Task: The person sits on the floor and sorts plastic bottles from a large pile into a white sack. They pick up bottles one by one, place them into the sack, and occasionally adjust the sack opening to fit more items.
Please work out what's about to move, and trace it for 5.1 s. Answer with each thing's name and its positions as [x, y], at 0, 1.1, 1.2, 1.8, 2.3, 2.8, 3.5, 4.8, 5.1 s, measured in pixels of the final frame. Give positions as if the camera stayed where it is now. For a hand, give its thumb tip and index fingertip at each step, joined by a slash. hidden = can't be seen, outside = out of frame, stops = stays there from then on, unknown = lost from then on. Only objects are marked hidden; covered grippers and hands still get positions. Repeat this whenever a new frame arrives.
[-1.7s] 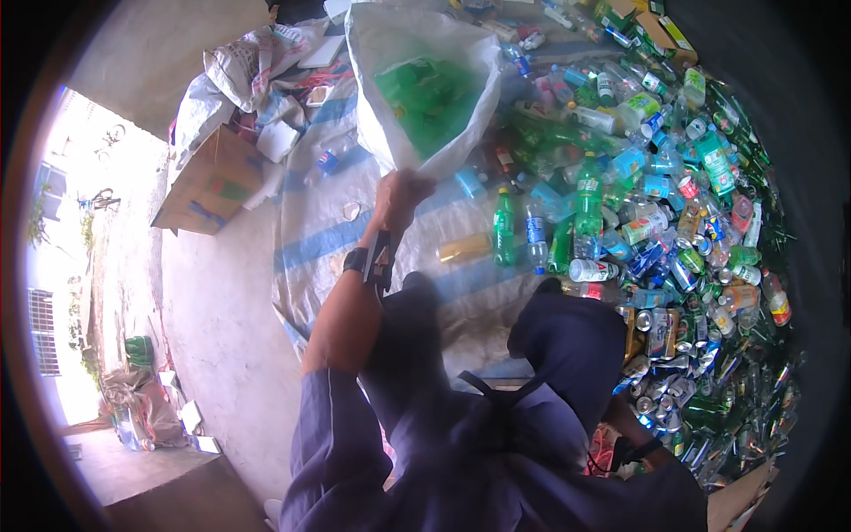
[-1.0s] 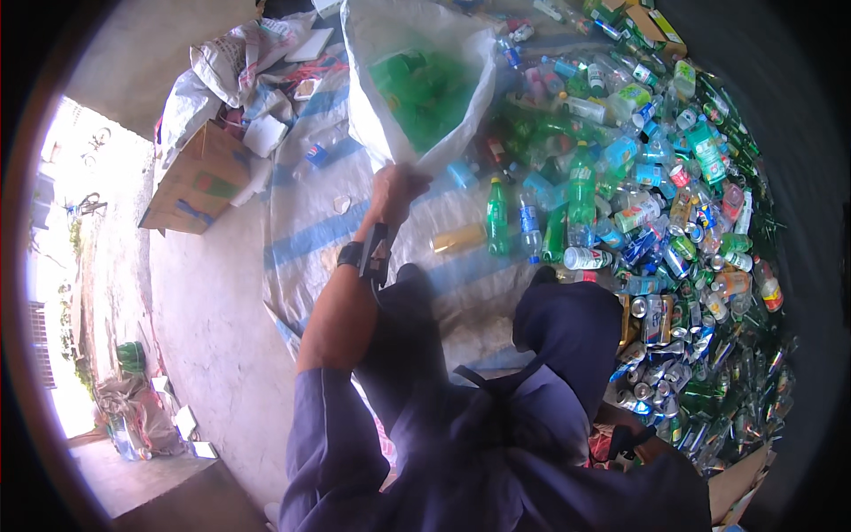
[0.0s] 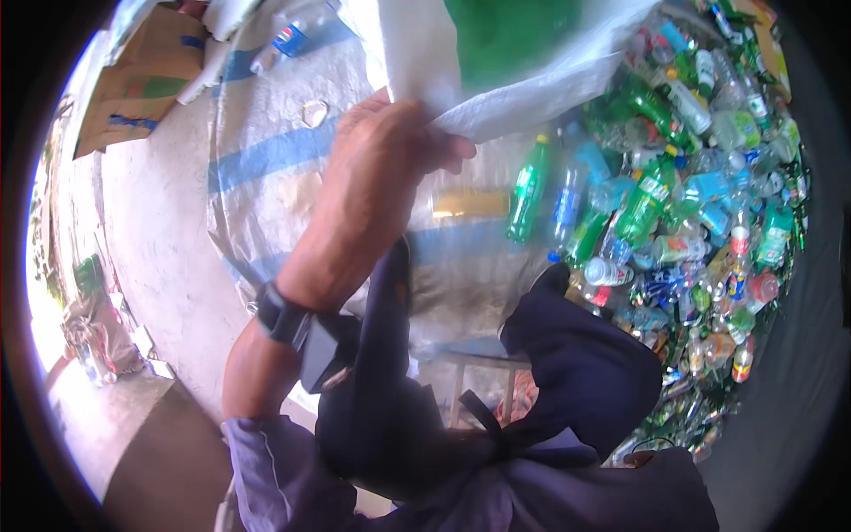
white woven sack with green bottles: [499, 56] [411, 147] [414, 143] [332, 80] [267, 150] [304, 106] [399, 95] [415, 138] [419, 141]
left hand: [433, 122]/[440, 124] [346, 350]/[336, 309] [340, 345]/[327, 301] [196, 260]/[224, 233] [161, 309]/[140, 279] [399, 308]/[363, 267] [529, 294]/[519, 283] [468, 301]/[474, 296] [405, 334]/[406, 325]
right hand: [492, 263]/[501, 260] [624, 323]/[620, 324] [633, 311]/[628, 311] [511, 92]/[537, 120] [452, 92]/[469, 118] [578, 93]/[566, 93] [635, 162]/[641, 126] [642, 202]/[627, 204] [621, 229]/[588, 233]

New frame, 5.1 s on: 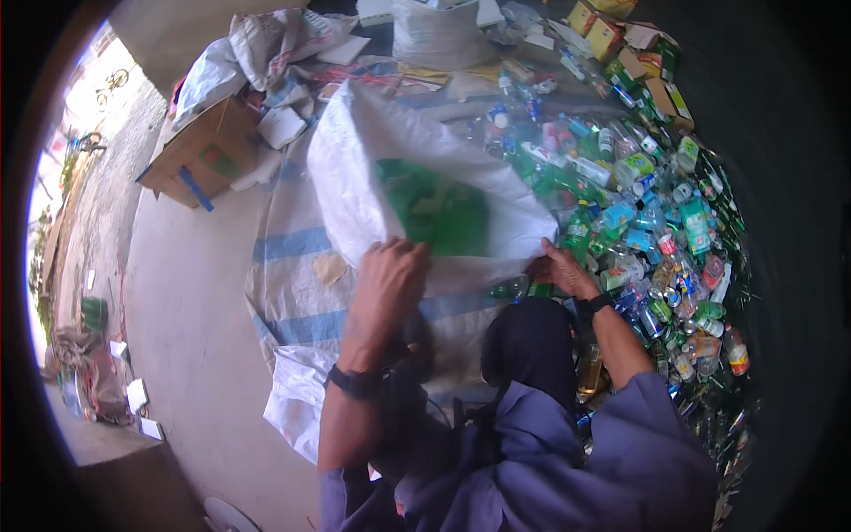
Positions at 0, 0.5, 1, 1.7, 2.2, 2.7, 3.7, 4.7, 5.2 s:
white woven sack with green bottles: [423, 193] [431, 187] [425, 188] [424, 186] [411, 196] [403, 206] [414, 196] [397, 198] [409, 192]
green bottle with yellow cap: [504, 268] [504, 268] [504, 268] [532, 274] [552, 278] [582, 212] hidden hidden hidden
left hand: [421, 264]/[421, 260] [374, 228]/[368, 232] [368, 231]/[362, 238] [408, 260]/[403, 261] [434, 264]/[432, 259] [433, 267]/[436, 262] [385, 257]/[375, 262] [335, 236]/[326, 236] [358, 234]/[354, 239]
right hand: [544, 241]/[530, 259] [528, 309]/[526, 314] [490, 297]/[491, 281] [496, 287]/[501, 271] [575, 276]/[565, 274] [640, 236]/[618, 218] [521, 206]/[532, 189] [565, 278]/[579, 280] [564, 265]/[566, 268]

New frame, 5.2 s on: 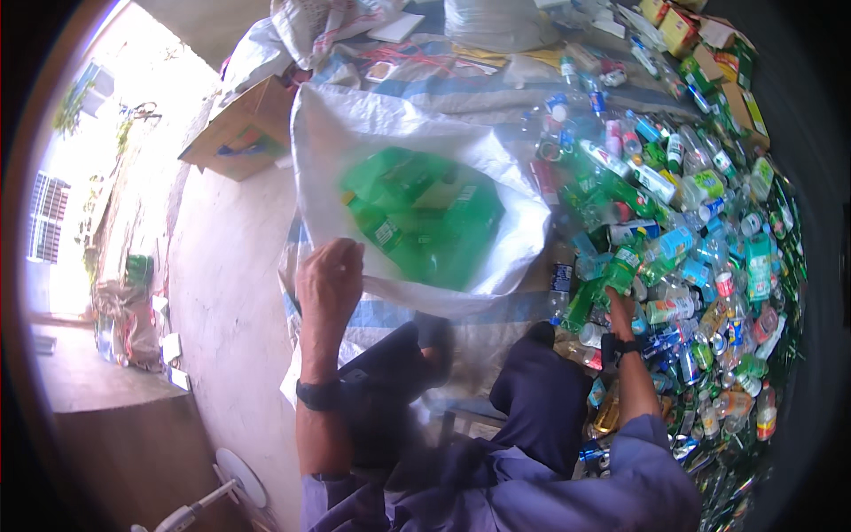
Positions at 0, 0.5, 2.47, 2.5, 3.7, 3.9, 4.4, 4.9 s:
white woven sack with green bottles: [419, 202] [409, 202] [405, 184] [408, 184] [436, 179] [430, 182] [409, 186] [403, 181]
large green Sprite bottle: [624, 266] [621, 226] hidden hidden hidden hidden hidden hidden
green bottle with lime label: [581, 305] [581, 305] [581, 305] [581, 305] [571, 321] [571, 332] [557, 226] [422, 165]
left hand: [356, 247]/[353, 251] [375, 252]/[372, 258] [353, 269]/[358, 266] [355, 270]/[361, 266] [382, 271]/[390, 263] [382, 276]/[390, 270] [390, 288]/[400, 282] [399, 294]/[407, 285]
right hand: [608, 288]/[611, 290] [640, 302]/[621, 279] [596, 229]/[599, 233] [602, 247]/[606, 252] [563, 329]/[564, 332] [576, 347]/[573, 351] [603, 236]/[575, 255] [420, 203]/[434, 212]

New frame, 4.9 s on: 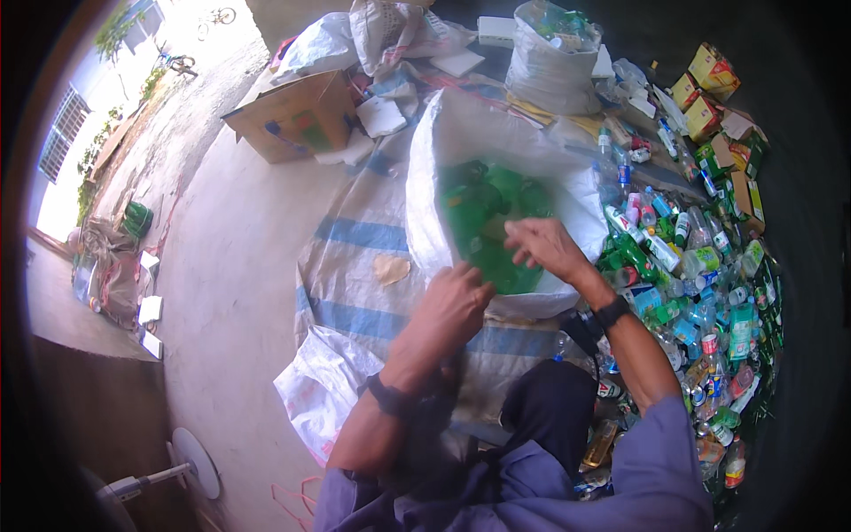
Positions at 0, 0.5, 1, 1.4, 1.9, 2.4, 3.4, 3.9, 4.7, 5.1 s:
white woven sack with green bottles: [503, 206] [484, 206] [470, 225] [469, 223] [492, 212] [491, 214] [444, 216] [367, 268] [375, 254] [384, 236]
empty white sack with red print: [323, 388] [323, 388] [333, 409] [354, 420] [366, 442] [366, 442] [366, 442] [366, 442] [366, 442] hidden
left hand: [476, 302]/[483, 296] [476, 282]/[480, 268] [367, 386]/[357, 369] [396, 441]/[393, 438] [383, 329]/[379, 317] [413, 218]/[411, 217] [280, 234]/[294, 234] [228, 339]/[215, 326] [376, 338]/[381, 324] [364, 341]/[367, 305]
right hand: [508, 228]/[507, 239] [517, 308]/[513, 288] [521, 308]/[528, 302] [521, 309]/[536, 308] [492, 327]/[498, 328] [477, 317]/[473, 312] [475, 279]/[475, 271] [411, 330]/[415, 329] [449, 326]/[444, 313] [526, 290]/[525, 288]

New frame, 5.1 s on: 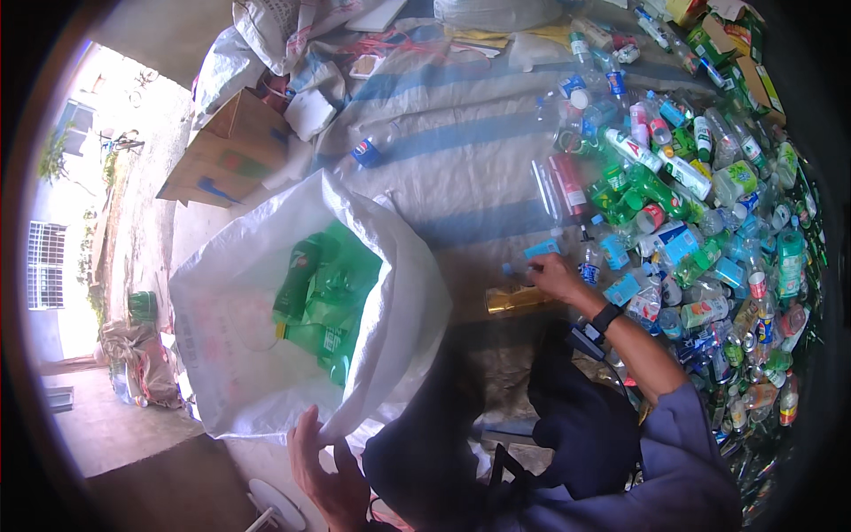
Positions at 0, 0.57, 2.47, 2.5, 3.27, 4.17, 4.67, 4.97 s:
white woven sack with green bottles: [308, 313] [318, 306] [328, 301] [329, 300] [328, 310] [311, 326] [289, 347] [279, 352]
slim clear bottle: [547, 193] [547, 193] [368, 125] [364, 128] [532, 228] [552, 245] stops
clear Pepsi bottle: [366, 153] [366, 153] [407, 180] [410, 181] [467, 243] [455, 207] [437, 155] [301, 345]
left hand: [331, 440]/[313, 413] [359, 440]/[337, 419] [373, 422]/[360, 392] [374, 421]/[360, 392] [360, 437]/[354, 418] [399, 452]/[388, 433] [417, 453]/[410, 434] [419, 449]/[413, 430]
right hand: [528, 273]/[528, 267] [521, 215]/[526, 203] [404, 137]/[397, 128] [403, 139]/[398, 130] [558, 249]/[571, 242] [466, 273]/[470, 266] [480, 265]/[463, 223] [301, 384]/[291, 328]

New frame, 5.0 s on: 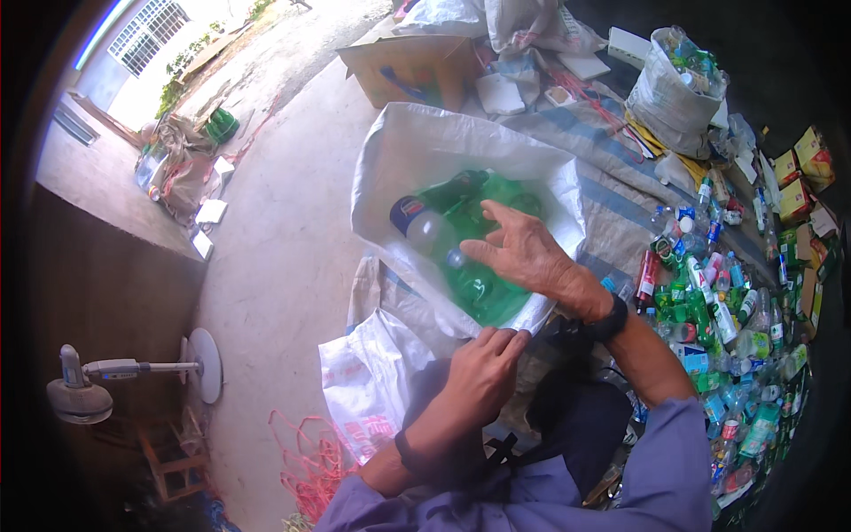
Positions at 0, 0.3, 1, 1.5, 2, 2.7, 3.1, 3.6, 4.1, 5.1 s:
white woven sack with green bottles: [465, 215] [460, 220] [499, 227] [509, 226] [485, 226] [471, 224] [468, 225] [460, 223] [492, 211] [547, 202]
clear bottle with dark blue label and cap: [621, 348] [621, 348] [621, 348] [616, 353] [638, 337] [491, 253] stops
left hand: [509, 357]/[526, 334] [501, 353]/[517, 330] [497, 342]/[511, 328] [495, 338]/[514, 324] [504, 342]/[518, 329] [509, 339]/[518, 331] [509, 338]/[517, 330] [390, 286]/[353, 268] [389, 215]/[393, 206] [434, 189]/[411, 170]
right hand: [473, 247]/[486, 208] [542, 259]/[540, 239] [625, 345]/[623, 350] [597, 369]/[600, 378] [621, 358]/[622, 354] [534, 258]/[549, 238] [550, 278]/[563, 260] [552, 232]/[578, 226] [605, 224]/[590, 231] [624, 254]/[615, 259]

